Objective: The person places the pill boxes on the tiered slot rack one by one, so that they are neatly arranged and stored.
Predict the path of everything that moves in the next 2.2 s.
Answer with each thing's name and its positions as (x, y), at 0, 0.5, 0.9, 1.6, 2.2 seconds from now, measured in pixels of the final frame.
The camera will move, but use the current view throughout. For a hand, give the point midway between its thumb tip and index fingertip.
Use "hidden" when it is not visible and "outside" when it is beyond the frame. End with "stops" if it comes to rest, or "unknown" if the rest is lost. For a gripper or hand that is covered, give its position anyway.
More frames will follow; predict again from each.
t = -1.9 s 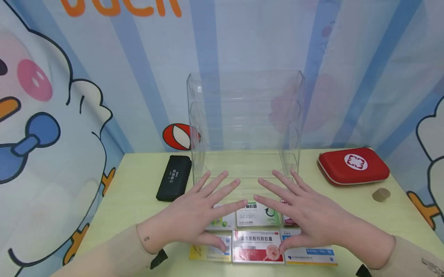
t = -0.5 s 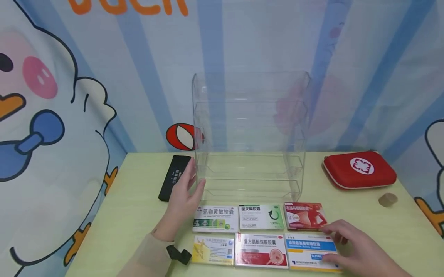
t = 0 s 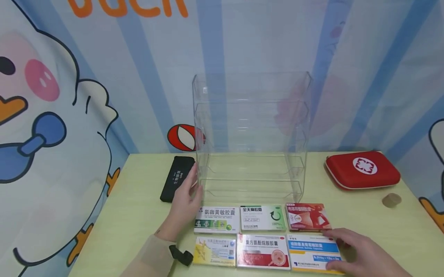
blue, white and orange pill box: (316, 254) (319, 251) (314, 218) (268, 130) (248, 89)
right hand: (313, 238) (319, 232) (322, 206) (282, 128) (263, 90)

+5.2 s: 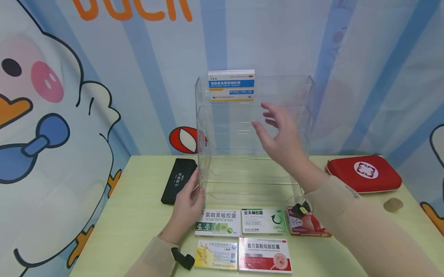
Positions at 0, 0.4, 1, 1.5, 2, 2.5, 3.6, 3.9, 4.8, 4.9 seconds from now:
white pill box with red stripe: (265, 255) (265, 255) (265, 255) (265, 255) (265, 255) (266, 256) (271, 233) (279, 193) (288, 115) (290, 109)
right hand: (254, 116) (256, 151) (264, 192) (270, 218) (269, 235) (271, 244) (280, 216) (289, 185) (302, 113) (304, 105)

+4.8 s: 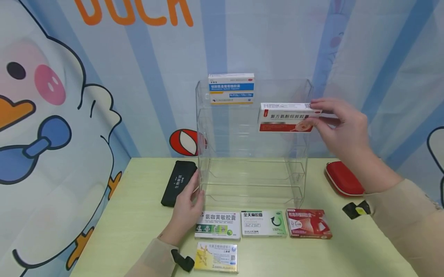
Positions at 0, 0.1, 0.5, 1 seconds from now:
white pill box with red stripe: (287, 118) (289, 111) (293, 77) (284, 71)
right hand: (301, 115) (303, 108) (308, 77) (299, 70)

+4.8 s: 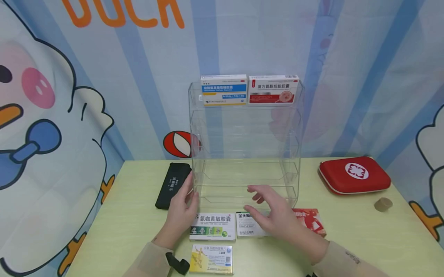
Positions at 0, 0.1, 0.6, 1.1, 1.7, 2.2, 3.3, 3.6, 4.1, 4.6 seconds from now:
yellow and white pill box: (211, 259) (211, 259) (211, 259) (211, 259) (211, 260) (211, 263) (218, 244) (222, 219) (233, 162) (234, 133)
right hand: (244, 194) (238, 203) (225, 234) (224, 243) (223, 247) (222, 249) (229, 230) (233, 208) (246, 160) (247, 132)

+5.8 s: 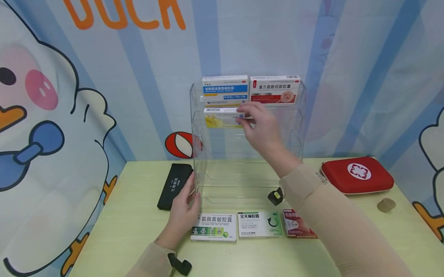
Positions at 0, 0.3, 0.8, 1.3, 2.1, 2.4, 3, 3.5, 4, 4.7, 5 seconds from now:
red pill box: (299, 225) (299, 225) (299, 225) (299, 225) (299, 225) (299, 225) (299, 225) (299, 225) (299, 225) (299, 225) (309, 226)
right hand: (235, 117) (233, 117) (232, 120) (232, 123) (241, 132) (244, 145) (258, 180) (279, 203) (291, 207) (302, 211) (302, 213)

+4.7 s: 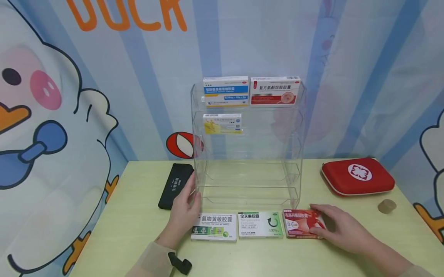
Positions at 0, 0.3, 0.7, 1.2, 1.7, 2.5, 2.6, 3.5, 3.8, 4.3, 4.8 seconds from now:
red pill box: (305, 224) (306, 223) (307, 223) (306, 215) (295, 193) (277, 136) (276, 127) (271, 108) (269, 115) (267, 120) (267, 121)
right hand: (302, 212) (302, 213) (304, 211) (307, 203) (299, 181) (288, 134) (286, 126) (281, 111) (278, 115) (275, 119) (273, 120)

